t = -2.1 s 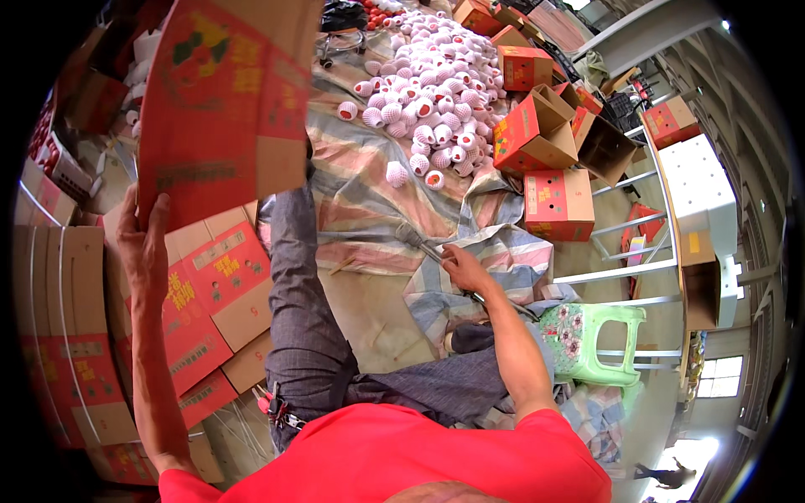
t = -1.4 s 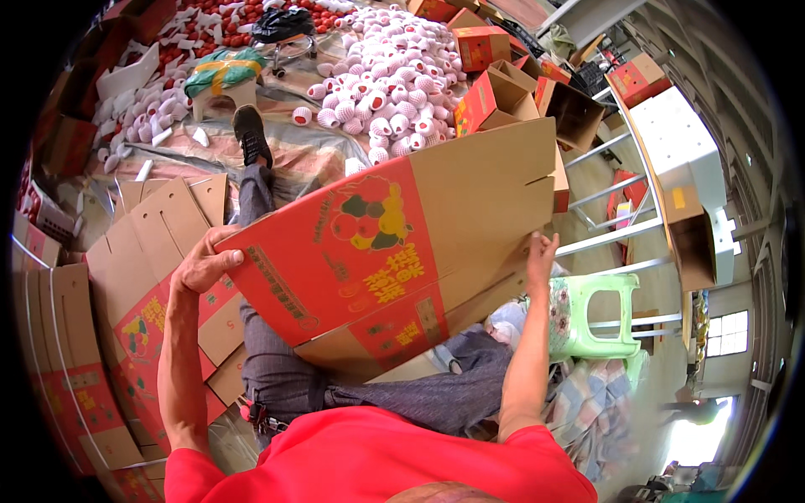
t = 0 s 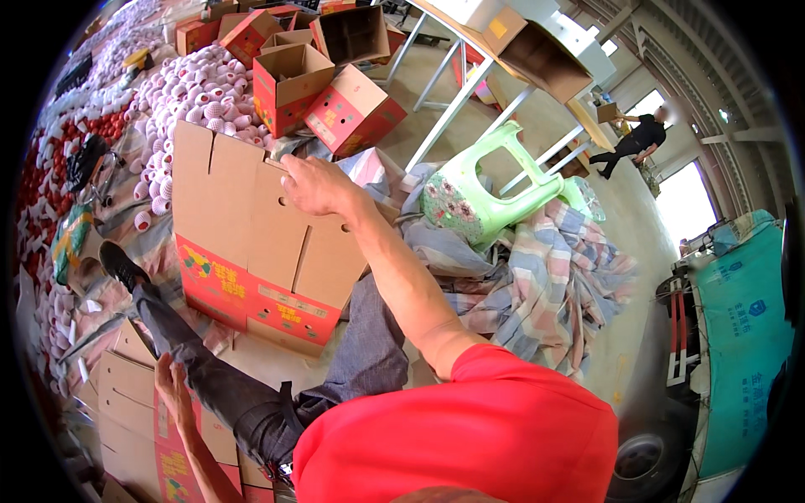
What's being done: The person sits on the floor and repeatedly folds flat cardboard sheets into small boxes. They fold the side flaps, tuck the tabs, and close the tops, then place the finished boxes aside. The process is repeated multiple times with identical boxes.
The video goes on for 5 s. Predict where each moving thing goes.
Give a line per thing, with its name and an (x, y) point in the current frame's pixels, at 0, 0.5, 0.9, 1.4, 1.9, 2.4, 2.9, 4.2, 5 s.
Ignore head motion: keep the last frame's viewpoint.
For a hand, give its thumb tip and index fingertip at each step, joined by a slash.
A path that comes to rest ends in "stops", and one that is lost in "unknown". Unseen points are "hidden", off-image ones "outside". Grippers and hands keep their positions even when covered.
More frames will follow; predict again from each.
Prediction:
red and brown cardboard box: (262, 239) (242, 285) (228, 329) (216, 350) (221, 374) (201, 326) (245, 310) (237, 284) (224, 307)
left hand: (173, 364)/(166, 353) (201, 300)/(180, 275) (218, 276)/(171, 243) (163, 277)/(110, 260) (139, 356)/(106, 309) (87, 290)/(80, 255) (170, 380)/(169, 352) (160, 301)/(144, 244) (241, 296)/(232, 286)
right hand: (283, 183)/(291, 173) (243, 216)/(239, 193) (219, 273)/(222, 277) (207, 319)/(213, 306) (273, 342)/(248, 300) (227, 311)/(186, 293) (283, 223)/(295, 157) (293, 243)/(290, 229) (227, 275)/(209, 241)

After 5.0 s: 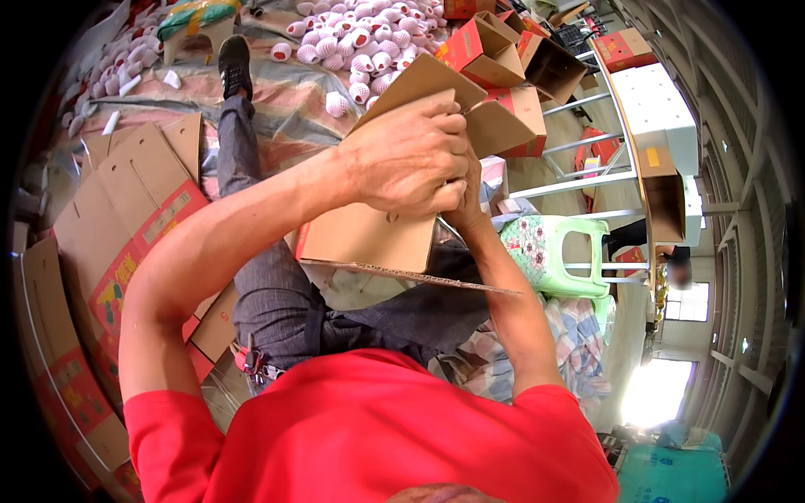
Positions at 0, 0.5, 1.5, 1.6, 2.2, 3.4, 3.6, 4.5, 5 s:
red and brown cardboard box: (402, 182) (399, 184) (405, 202) (409, 205) (399, 209) (376, 226) (375, 223) (385, 219) (383, 221)
left hand: (451, 191)/(442, 176) (428, 202)/(444, 179) (379, 223)/(388, 203) (379, 221)/(393, 195) (368, 221)/(385, 171) (326, 247)/(341, 223) (340, 268)/(379, 277) (327, 271)/(364, 238) (327, 264)/(357, 231)
right hand: (426, 163)/(429, 126) (396, 181)/(399, 145) (446, 208)/(478, 185) (445, 210)/(482, 191) (404, 217)/(422, 195) (388, 230)/(381, 214) (387, 231)/(380, 215) (381, 234)/(383, 209) (418, 250)/(429, 233)

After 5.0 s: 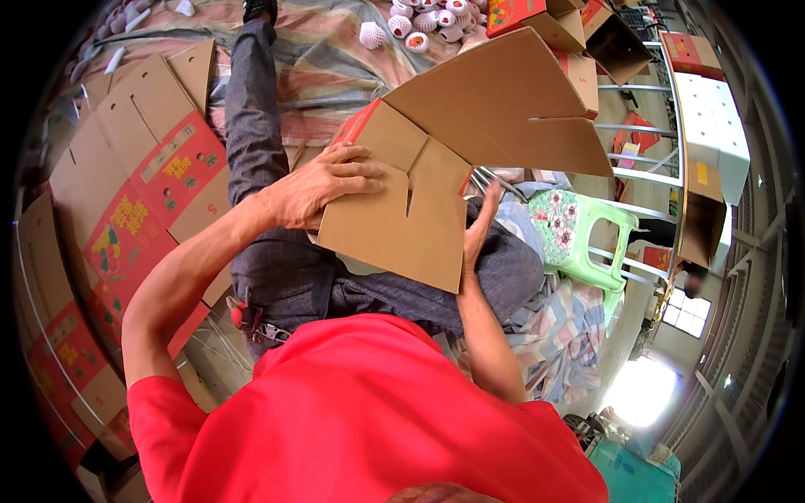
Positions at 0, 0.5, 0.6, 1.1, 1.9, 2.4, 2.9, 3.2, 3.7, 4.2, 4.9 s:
red and brown cardboard box: (413, 174) (403, 202) (404, 200) (412, 193) (412, 186) (417, 188) (417, 185) stops
left hand: (341, 219)/(381, 184) (341, 240)/(366, 205) (345, 237)/(368, 203) (362, 208)/(383, 183) (350, 199)/(367, 173) (361, 191)/(372, 169) (358, 176)/(369, 155) (401, 202)/(388, 180) (407, 174)/(398, 142) (402, 164)/(392, 112) (471, 62)/(454, 60)
right hand: (446, 210)/(462, 194) (433, 251)/(432, 243) (433, 249)/(433, 241) (436, 242)/(438, 228) (436, 245)/(439, 230) (437, 248)/(442, 234) (433, 239)/(440, 222) (441, 235)/(440, 218) (484, 225)/(486, 209) (450, 207)/(447, 204) (430, 204)/(437, 195)

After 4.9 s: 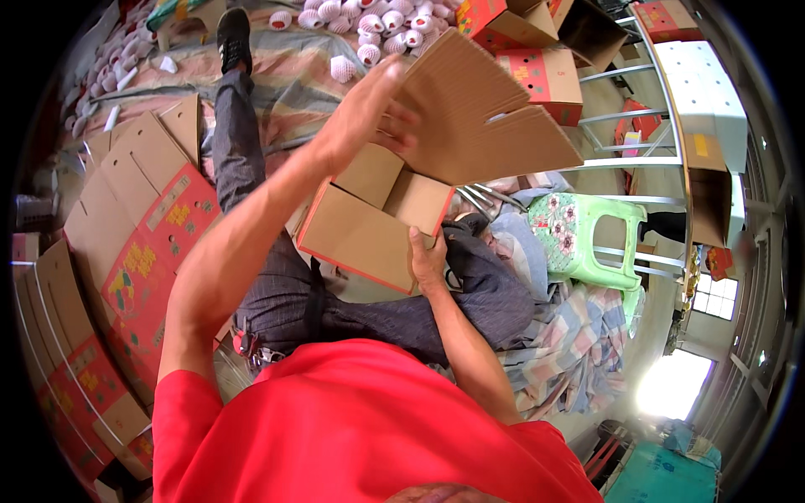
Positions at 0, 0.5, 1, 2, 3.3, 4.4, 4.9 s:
red and brown cardboard box: (387, 207) (396, 220) (386, 201) (374, 198) (365, 209) (373, 224) (364, 231)
left hand: (400, 83)/(398, 83) (362, 205)/(373, 179) (370, 182)/(383, 157) (366, 156)/(365, 140) (359, 154)/(377, 136) (359, 239)/(375, 181) (408, 178)/(419, 131)
right hand: (412, 228)/(422, 218) (409, 233)/(422, 217) (399, 223)/(410, 205) (402, 225)/(412, 212) (431, 191)/(438, 162) (395, 248)/(420, 207) (405, 204)/(418, 176)

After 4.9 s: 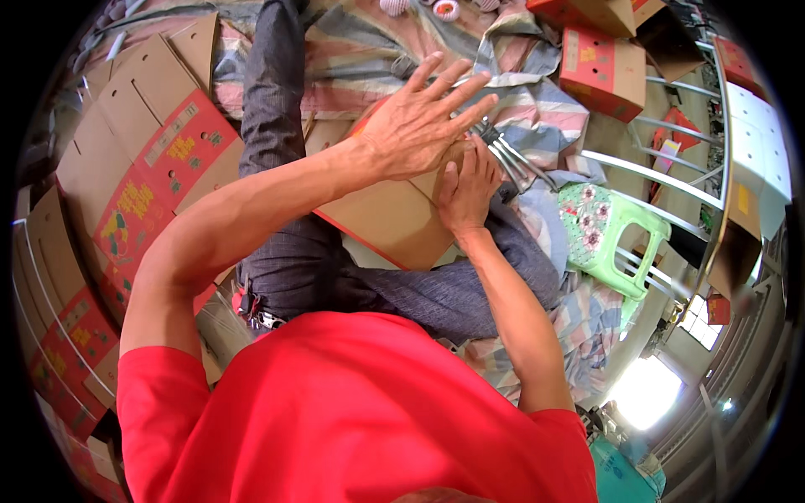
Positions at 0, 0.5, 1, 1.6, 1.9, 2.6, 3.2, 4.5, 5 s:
red and brown cardboard box: (396, 189) (410, 174) (441, 176) (421, 121) (411, 131) (389, 144) (395, 130) (667, 44) hidden
left hand: (463, 144)/(489, 96) (370, 94)/(357, 73) (394, 126)/(385, 122) (386, 196)/(391, 191) (385, 194)/(392, 171) (347, 142)/(349, 131) (359, 143)/(390, 102) unknown
right hand: (448, 167)/(468, 139) (473, 169)/(492, 145) (497, 203)/(515, 185) (504, 166)/(483, 163) (474, 153)/(493, 134) (447, 167)/(456, 156) (464, 159)/(480, 140) (579, 123)/(594, 114) (472, 99)/(475, 81)

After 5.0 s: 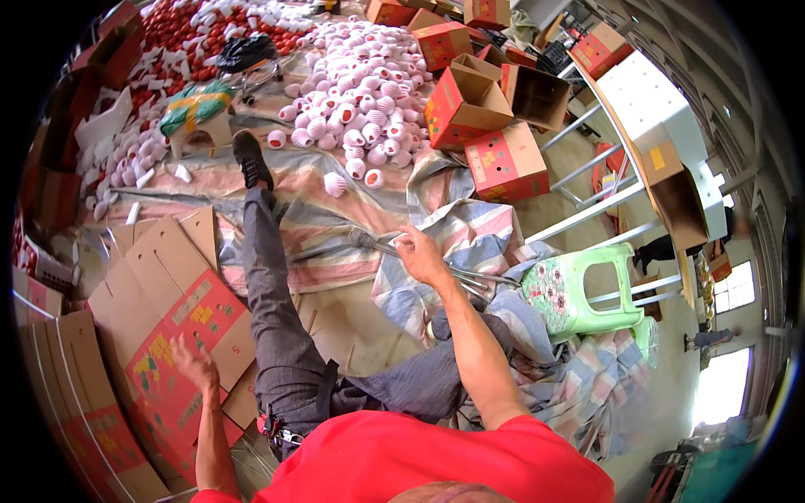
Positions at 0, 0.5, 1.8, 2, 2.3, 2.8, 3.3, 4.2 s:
red and brown cardboard box: (170, 321) (186, 327) (129, 261) (163, 199) (300, 171) (467, 165) (490, 269) (425, 295)
metal crutch: (390, 250) (411, 248) (379, 263) (386, 257) (401, 326) stops
left hand: (197, 346)/(179, 334) (202, 413)/(184, 427) (144, 341)/(148, 338) (176, 317)/(180, 310) (254, 322)/(258, 309) (308, 339)/(315, 320) (337, 338)/(357, 316) (364, 383)/(384, 304)
right hand: (399, 242)/(400, 228) (405, 270)/(406, 256) (405, 297)/(403, 282) (415, 277)/(416, 262) (447, 153)/(462, 136) (603, 164)/(604, 157) (594, 189)/(584, 194) (574, 175)/(536, 163)

